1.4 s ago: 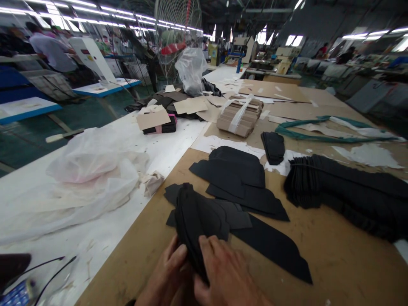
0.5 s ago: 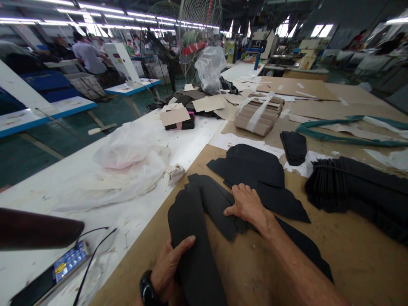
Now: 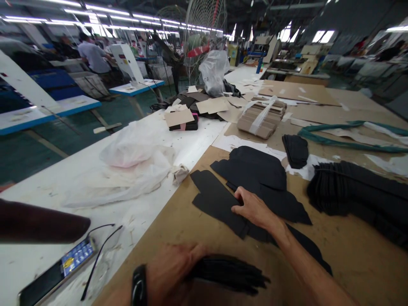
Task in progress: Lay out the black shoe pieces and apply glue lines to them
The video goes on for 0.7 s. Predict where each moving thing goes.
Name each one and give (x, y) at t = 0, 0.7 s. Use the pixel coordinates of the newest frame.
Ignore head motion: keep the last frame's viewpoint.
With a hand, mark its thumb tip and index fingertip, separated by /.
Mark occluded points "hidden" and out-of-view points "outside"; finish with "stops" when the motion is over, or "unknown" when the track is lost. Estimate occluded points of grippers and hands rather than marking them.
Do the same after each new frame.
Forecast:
stack of black shoe pieces: (223, 273) (235, 285)
small bunch of black shoe pieces: (220, 202) (216, 247)
left hand: (189, 275)/(207, 269) (213, 277)/(223, 277)
right hand: (235, 210)/(237, 202) (262, 257)/(256, 239)

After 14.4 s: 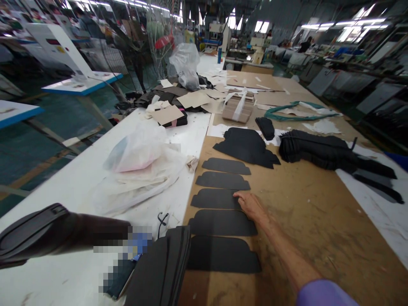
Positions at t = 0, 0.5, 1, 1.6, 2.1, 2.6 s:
stack of black shoe pieces: hidden hidden (159, 286) (188, 303) outside outside
right hand: (235, 199)/(234, 196) (239, 223)/(234, 220) (242, 263)/(232, 257) (217, 258)/(218, 266) (219, 250)/(217, 246) (224, 281)/(218, 282)

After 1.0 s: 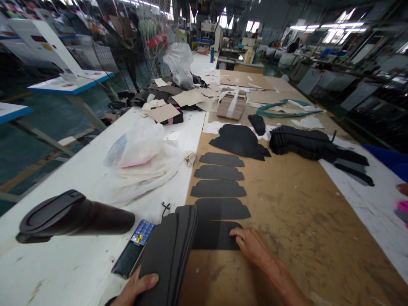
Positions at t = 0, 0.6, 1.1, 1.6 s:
stack of black shoe pieces: (167, 260) (194, 268) (196, 271) (199, 292)
left hand: (160, 273)/(161, 253) (181, 291)/(194, 263) (187, 288)/(201, 266) outside/(201, 300)
right hand: (239, 239)/(230, 236) (217, 232)/(218, 240) (219, 226)/(217, 225) (223, 252)/(218, 254)

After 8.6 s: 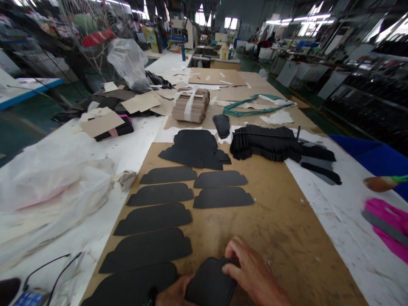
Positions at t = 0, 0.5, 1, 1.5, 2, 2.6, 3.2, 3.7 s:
stack of black shoe pieces: (210, 285) outside (195, 300) outside outside outside outside outside
flat black shoe piece: (212, 281) (216, 283) (228, 220) stops
flat black shoe piece: hidden hidden (194, 297) outside outside outside (228, 253) (232, 253)
right hand: (231, 270)/(229, 262) (245, 242)/(243, 236) (256, 214)/(256, 214) (228, 266)/(223, 252) (236, 262)/(237, 267) (248, 263)/(252, 265) (263, 249)/(265, 253) (266, 249)/(267, 244)

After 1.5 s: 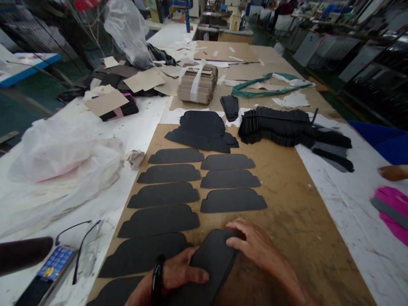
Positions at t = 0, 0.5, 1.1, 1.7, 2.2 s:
stack of black shoe pieces: (205, 272) (203, 283) (189, 286) (146, 296) (177, 302)
flat black shoe piece: (207, 269) (212, 269) (216, 268) (232, 227) (235, 228)
left hand: (210, 280)/(221, 259) (206, 291)/(218, 269) (190, 302)/(206, 267) outside/(157, 280) outside/(188, 278)
right hand: (233, 238)/(228, 226) (240, 235)/(241, 239) (252, 236)/(256, 238) (266, 226)/(267, 229) (269, 226)/(270, 222)

